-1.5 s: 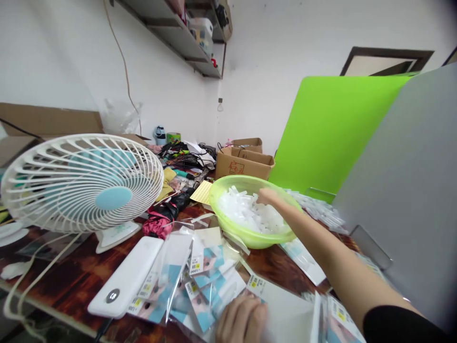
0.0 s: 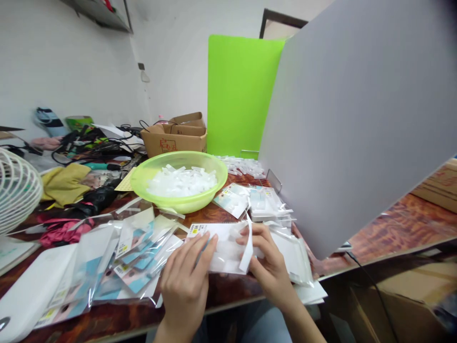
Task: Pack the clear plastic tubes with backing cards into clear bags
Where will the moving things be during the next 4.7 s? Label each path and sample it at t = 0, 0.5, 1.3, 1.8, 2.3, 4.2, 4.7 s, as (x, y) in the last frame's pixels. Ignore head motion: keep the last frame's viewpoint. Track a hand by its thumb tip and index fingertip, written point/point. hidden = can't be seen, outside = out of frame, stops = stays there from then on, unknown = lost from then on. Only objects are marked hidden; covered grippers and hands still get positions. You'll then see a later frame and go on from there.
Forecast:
clear bag with backing card: (220, 248) (239, 251) (240, 263) (268, 210) (268, 201) stops
pair of clear plastic tubes: (230, 252) (245, 259) (242, 267) hidden hidden hidden hidden
clear bag with backing card: hidden hidden hidden (137, 251) (139, 249) (154, 249) (162, 234)
pair of clear plastic tubes: hidden hidden hidden hidden hidden (162, 168) (168, 184)
left hand: (192, 260)/(215, 240) (217, 259)/(235, 241) (221, 268)/(239, 250) (140, 244)/(130, 228) (161, 231)/(150, 219) (144, 269)/(154, 251) (157, 247)/(155, 234)
right hand: (243, 254)/(237, 246) (259, 253)/(263, 246) (258, 292)/(235, 265) (270, 227)/(267, 216) (275, 209)/(276, 219) (156, 168)/(158, 166) unknown

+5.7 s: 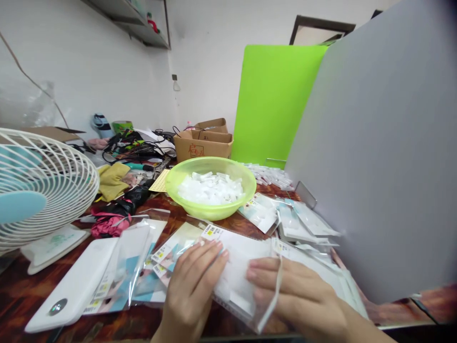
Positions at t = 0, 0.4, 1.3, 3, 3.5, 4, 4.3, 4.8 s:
clear bag with backing card: (239, 272) (212, 263) (304, 225) hidden hidden hidden hidden (309, 222)
pair of clear plastic tubes: (243, 284) (218, 272) hidden hidden hidden hidden hidden hidden
clear bag with backing card: hidden hidden (214, 261) hidden hidden (195, 271) (191, 265) (221, 273)
pair of clear plastic tubes: hidden hidden hidden (197, 179) (199, 179) (202, 180) (230, 235) (266, 286)
left hand: (206, 276)/(227, 258) (196, 273)/(209, 254) (217, 300)/(224, 263) unknown
right hand: (273, 307)/(249, 297) (232, 331)/(226, 272) (309, 225)/(311, 226) (196, 185)/(196, 182) (189, 198)/(185, 192) (193, 177)/(197, 178) (246, 225)/(244, 223) (285, 310)/(278, 304)

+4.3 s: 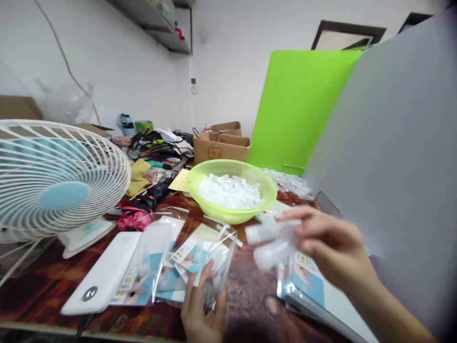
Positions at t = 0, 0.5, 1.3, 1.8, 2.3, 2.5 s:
clear bag with backing card: (216, 267) (252, 280) (273, 280) (282, 294) (290, 312) (295, 312)
pair of clear plastic tubes: (273, 243) (308, 302) (288, 291) (297, 307) (305, 331) (302, 324)
left hand: (220, 278)/(211, 262) (242, 290)/(258, 280) (288, 310)/(297, 312) (286, 321)/(294, 320) outside/(313, 342) (275, 316)/(290, 314)
right hand: (290, 234)/(290, 231) (331, 333)/(331, 327) (287, 290)/(289, 285) (304, 309)/(292, 279) (300, 323)/(290, 319) (312, 316)/(308, 316)

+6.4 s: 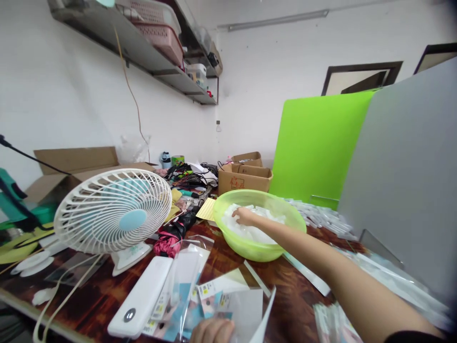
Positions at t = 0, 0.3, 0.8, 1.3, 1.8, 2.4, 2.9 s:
clear bag with backing card: hidden hidden hidden (232, 318) (250, 301) (327, 336) (368, 337)
pair of clear plastic tubes: hidden (235, 215) (234, 213) (258, 212) (304, 292) outside outside
right hand: (231, 219)/(231, 217) (232, 216)/(232, 214) (230, 214)/(232, 213) (251, 210)/(253, 209) (333, 292)/(321, 281) outside/(332, 342) outside

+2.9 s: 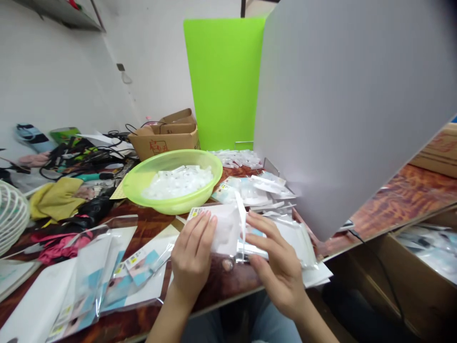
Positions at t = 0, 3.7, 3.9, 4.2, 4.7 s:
clear bag with backing card: (146, 262) hidden hidden (161, 222) (211, 226)
pair of clear plastic tubes: hidden (141, 168) (141, 176) (211, 229) (258, 255)
right hand: (247, 255)/(236, 239) (139, 175)/(140, 170) (148, 176)/(139, 173) (212, 219)/(185, 209) (256, 242)/(235, 226)

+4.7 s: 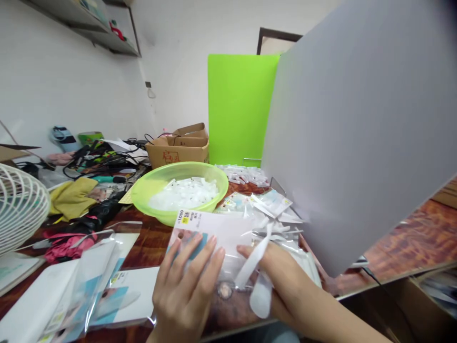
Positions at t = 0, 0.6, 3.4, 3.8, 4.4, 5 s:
clear bag with backing card: (214, 246) (227, 259) (266, 205) stops
pair of clear plastic tubes: (261, 286) (282, 260) hidden hidden hidden hidden
clear bag with backing card: (132, 293) (132, 293) hidden (148, 283) (180, 264) (185, 265)
pair of clear plastic tubes: hidden hidden (162, 196) (154, 181) (185, 283) (190, 274)
left hand: (203, 268)/(219, 253) (212, 275)/(229, 255) unknown
right hand: (259, 271)/(239, 251) (288, 262)/(286, 253) (155, 199)/(160, 196) (144, 183)/(149, 183) (189, 281)/(165, 279) (208, 264)/(206, 257)

